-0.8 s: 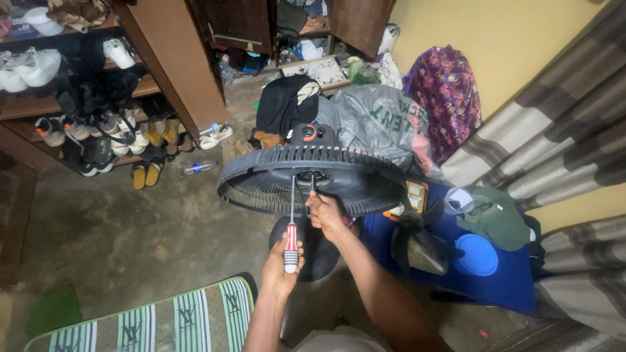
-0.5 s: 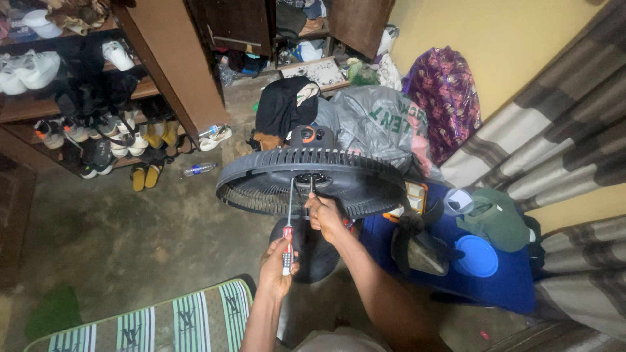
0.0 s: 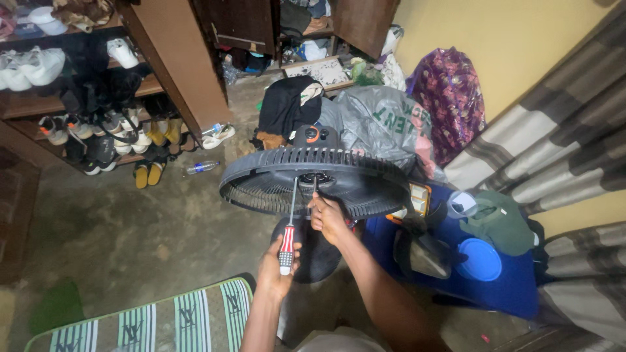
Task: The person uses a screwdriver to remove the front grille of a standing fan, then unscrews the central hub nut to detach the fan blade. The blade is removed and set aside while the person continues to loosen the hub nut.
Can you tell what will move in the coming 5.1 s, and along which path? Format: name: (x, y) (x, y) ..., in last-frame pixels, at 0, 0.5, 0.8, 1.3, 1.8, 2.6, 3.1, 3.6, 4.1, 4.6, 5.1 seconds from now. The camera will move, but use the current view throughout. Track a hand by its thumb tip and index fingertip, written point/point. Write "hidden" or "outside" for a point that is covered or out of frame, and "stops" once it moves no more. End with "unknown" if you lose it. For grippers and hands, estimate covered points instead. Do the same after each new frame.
left hand: (281, 238)/(288, 238) (280, 238)/(290, 238) (285, 238)/(288, 239) (284, 238)/(290, 237) (279, 239)/(283, 237) (283, 235)/(286, 235) (277, 235)/(283, 234) (285, 235)/(290, 232) (293, 234)/(290, 233) (286, 229)/(292, 232) (281, 232)/(288, 232)
right hand: (315, 194)/(312, 207) (316, 195)/(313, 207) (317, 195)/(314, 207) (316, 192)/(302, 193) (315, 186)/(300, 182) (316, 182)/(299, 179) stops

